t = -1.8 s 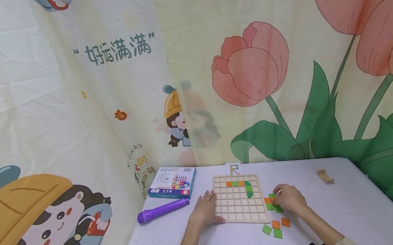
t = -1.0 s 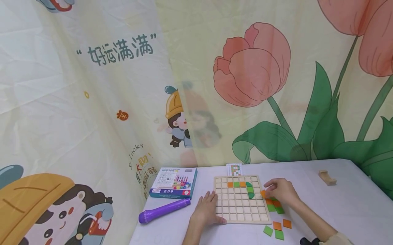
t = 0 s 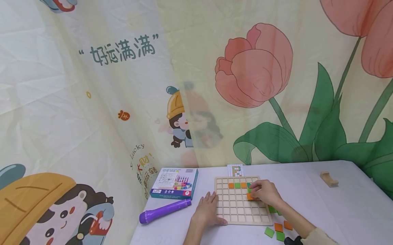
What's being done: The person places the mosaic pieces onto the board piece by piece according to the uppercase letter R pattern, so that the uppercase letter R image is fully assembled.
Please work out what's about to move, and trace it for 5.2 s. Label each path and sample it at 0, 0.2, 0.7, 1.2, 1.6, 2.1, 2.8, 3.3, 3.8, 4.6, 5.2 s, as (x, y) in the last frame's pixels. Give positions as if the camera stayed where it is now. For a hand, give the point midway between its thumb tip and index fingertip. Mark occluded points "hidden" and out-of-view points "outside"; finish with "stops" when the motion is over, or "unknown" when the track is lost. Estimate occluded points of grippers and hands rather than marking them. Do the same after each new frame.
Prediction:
green square tile: (275, 199) (275, 199) (275, 199) (275, 199) (275, 199) (275, 199) (275, 199) (274, 197) (264, 192) (248, 193) (240, 195)
right hand: (250, 192) (248, 192) (246, 193) (247, 191) (257, 187) (268, 191) (275, 198) (275, 193) (264, 188) (248, 190) (240, 193)

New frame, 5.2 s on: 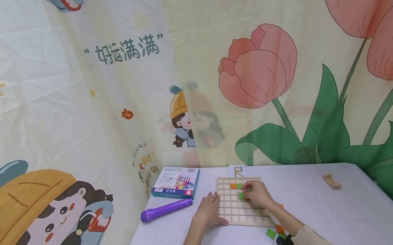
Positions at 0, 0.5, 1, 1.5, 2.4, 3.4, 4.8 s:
orange square tile: (272, 204) (272, 204) (272, 204) (272, 204) (272, 204) (272, 204) (259, 196)
right hand: (242, 193) (240, 195) (241, 194) (253, 191) (270, 200) (270, 203) (257, 192)

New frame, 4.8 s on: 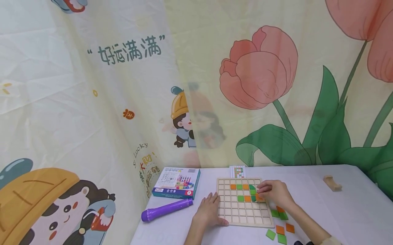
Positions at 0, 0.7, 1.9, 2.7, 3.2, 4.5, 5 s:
orange square tile: (260, 197) (244, 197) (234, 198) stops
green square tile: (275, 213) (275, 213) (275, 213) (275, 213) (275, 213) (265, 202) (253, 194)
right hand: (258, 193) (243, 192) (233, 198) (251, 194) (266, 204) (266, 197) (253, 190)

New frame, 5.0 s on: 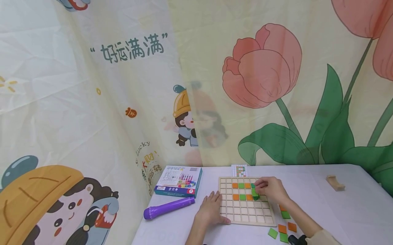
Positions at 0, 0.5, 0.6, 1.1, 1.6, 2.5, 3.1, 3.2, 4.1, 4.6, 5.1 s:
green square tile: (255, 193) (242, 188) (241, 189) (235, 191) stops
green square tile: (286, 214) (286, 214) (286, 214) (286, 214) (286, 214) (286, 214) (286, 214) (286, 214) (287, 217) (283, 213) (269, 207)
right hand: (255, 189) (244, 187) (241, 187) (234, 188) (236, 190) (255, 187) (273, 197) (275, 200) (283, 216) (280, 209) (266, 201)

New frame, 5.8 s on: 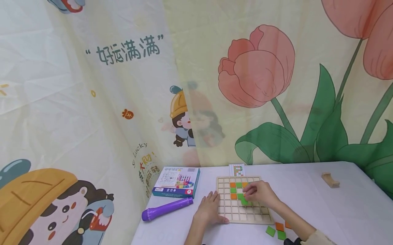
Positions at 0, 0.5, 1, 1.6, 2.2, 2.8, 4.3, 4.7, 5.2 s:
green square tile: (244, 202) (236, 202) stops
orange square tile: (280, 206) (280, 206) (280, 206) (280, 206) (280, 206) (280, 206) (271, 199) (262, 197) (253, 197)
right hand: (244, 197) (236, 197) (234, 199) (238, 197) (255, 191) (275, 199) (272, 197) (262, 194) (253, 195)

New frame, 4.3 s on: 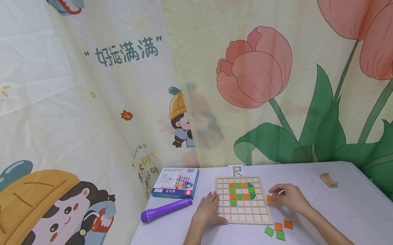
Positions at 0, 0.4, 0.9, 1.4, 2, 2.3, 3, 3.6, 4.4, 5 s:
orange square tile: (270, 199) (261, 197) (252, 197) (242, 202) stops
right hand: (271, 197) (261, 194) (252, 195) (242, 200) (240, 201) (241, 202) (257, 200) (271, 209) (276, 228) (275, 227)

